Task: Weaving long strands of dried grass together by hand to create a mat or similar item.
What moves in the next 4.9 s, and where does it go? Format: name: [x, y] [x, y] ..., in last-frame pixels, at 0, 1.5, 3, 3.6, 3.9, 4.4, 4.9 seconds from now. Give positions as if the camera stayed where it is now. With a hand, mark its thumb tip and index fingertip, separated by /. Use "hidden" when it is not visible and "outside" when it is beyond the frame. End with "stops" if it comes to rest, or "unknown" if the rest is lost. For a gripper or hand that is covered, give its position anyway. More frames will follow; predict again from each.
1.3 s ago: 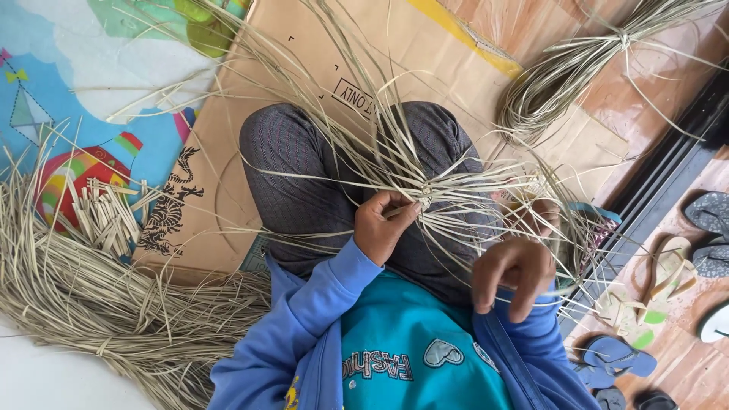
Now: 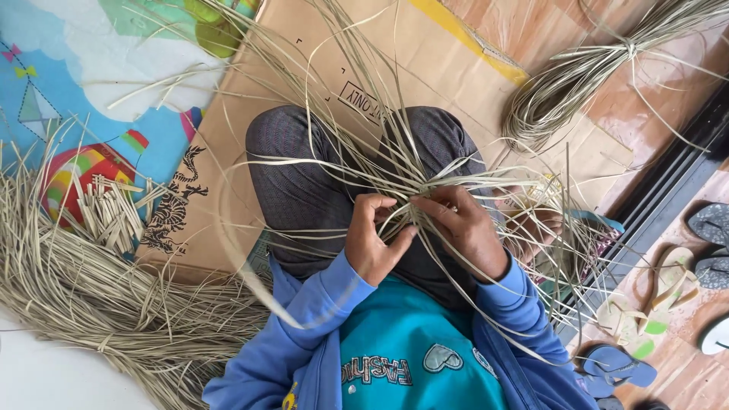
left hand: [414, 222]/[394, 201] [406, 209]/[411, 211] [417, 209]/[418, 209] [410, 210]/[414, 210] [415, 211]/[416, 211] stops
right hand: [431, 211]/[414, 200] [418, 212]/[412, 205] [408, 198]/[413, 193] [422, 220]/[431, 216] [404, 221]/[403, 214] [427, 215]/[428, 209] [430, 235]/[419, 222]

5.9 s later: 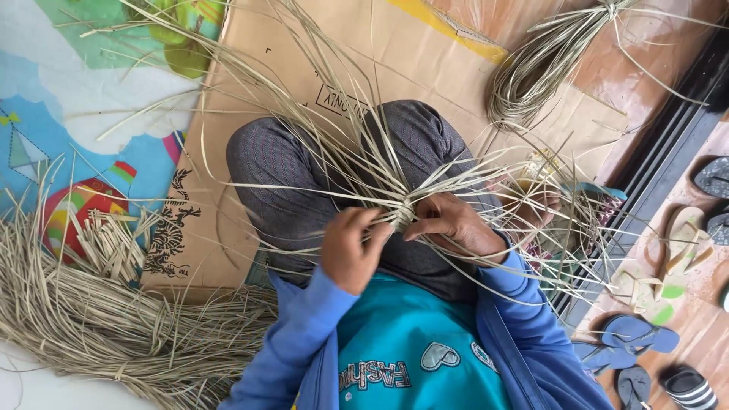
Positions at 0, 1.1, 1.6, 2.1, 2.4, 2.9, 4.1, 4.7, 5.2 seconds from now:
partly woven bunch of dried grass strands: [406, 210] [417, 201] [414, 199] [436, 211] [414, 200] [408, 196] [403, 179] [394, 172] [399, 181]
left hand: [383, 220]/[378, 214] [411, 212]/[406, 206] [406, 215]/[399, 206] [436, 221]/[430, 215] [412, 212]/[407, 201] [423, 255]/[412, 249] [319, 175]/[311, 170] [385, 183]/[383, 187] [386, 195]/[388, 191]
right hand: [420, 231]/[406, 239] [438, 231]/[433, 228] [440, 224]/[439, 208] [426, 243]/[439, 173] [411, 223]/[423, 177] [416, 218]/[418, 164] [445, 178]/[431, 170] [648, 163]/[631, 146] [553, 194]/[565, 173]

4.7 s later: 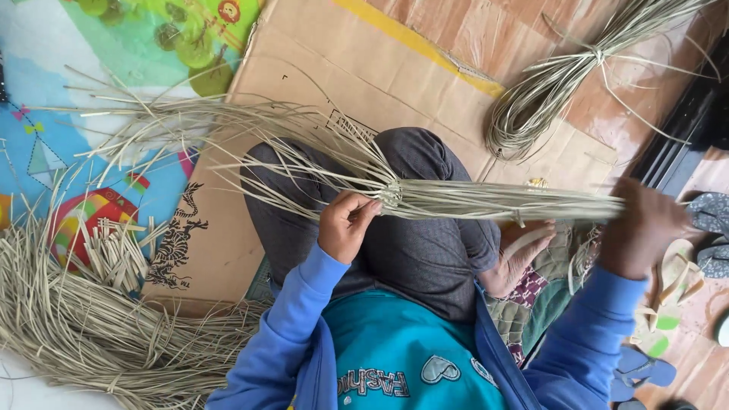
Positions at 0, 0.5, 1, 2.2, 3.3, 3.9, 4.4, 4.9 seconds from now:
partly woven bunch of dried grass strands: [391, 195] [396, 203] [391, 202] [395, 207] stops
left hand: [382, 204]/[379, 208] [383, 215]/[385, 213] [380, 211]/[380, 216] [387, 219]/[385, 219] [388, 214]/[378, 199] [395, 220]/[394, 215] [377, 215]/[379, 205] [383, 212]/[382, 207]
right hand: [628, 196]/[611, 180] [539, 220]/[549, 200] [547, 251]/[563, 211] [518, 222]/[522, 203] [404, 219]/[405, 209] [405, 208]/[390, 212] [403, 201]/[395, 198] [403, 198]/[398, 195]

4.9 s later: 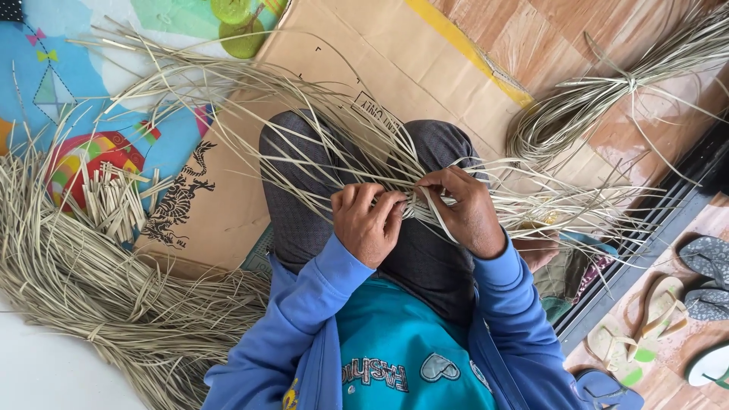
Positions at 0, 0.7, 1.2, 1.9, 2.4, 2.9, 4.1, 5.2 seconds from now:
left hand: [401, 202]/[401, 196] [407, 202]/[408, 203] [407, 200]/[410, 202] [413, 210]/[408, 206] [415, 206]/[409, 197] [401, 198]/[402, 202] [413, 205]/[412, 203] [401, 202]/[394, 203]
right hand: [426, 190]/[422, 187] [426, 207]/[421, 205] [427, 216]/[421, 216] [493, 223]/[493, 217] [417, 206]/[414, 192] [414, 203]/[410, 197] [579, 215]/[580, 218] [411, 220]/[414, 201]

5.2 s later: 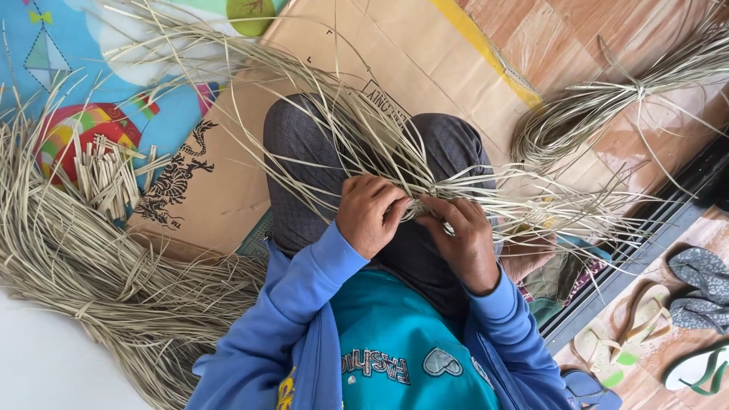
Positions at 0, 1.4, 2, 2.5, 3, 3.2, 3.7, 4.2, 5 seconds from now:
left hand: [410, 198]/[403, 199] [413, 211]/[412, 209] [414, 217]/[413, 211] [415, 215]/[414, 210] [414, 212]/[416, 210] [414, 213]/[415, 211] [413, 214]/[410, 217] [407, 208]/[410, 214] [355, 144]/[353, 149]
right hand: [419, 217]/[424, 198] [428, 211]/[439, 215] [424, 215]/[432, 216] [424, 224]/[433, 227] [420, 189]/[420, 193] [421, 194]/[419, 189] [457, 152]/[464, 138] [421, 217]/[423, 209] [415, 220]/[419, 213]

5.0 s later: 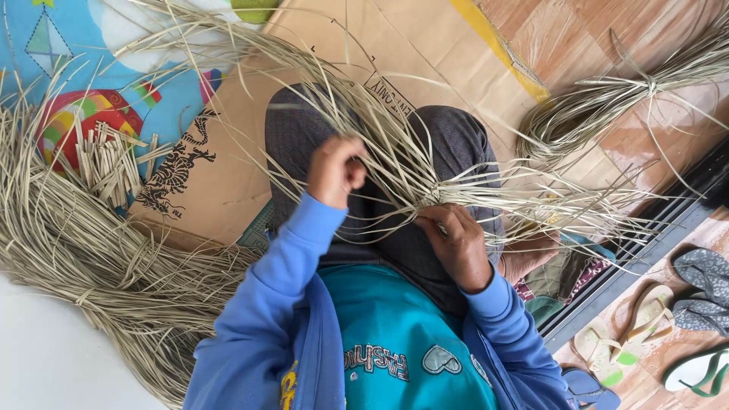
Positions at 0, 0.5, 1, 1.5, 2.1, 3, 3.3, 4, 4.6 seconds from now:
left hand: [357, 139]/[355, 144] [352, 179]/[352, 181] [414, 213]/[412, 203] [415, 205]/[417, 204] [396, 231]/[391, 239] [412, 209]/[411, 208] [411, 209]/[410, 207] [399, 206]/[397, 203] [412, 205]/[409, 207]

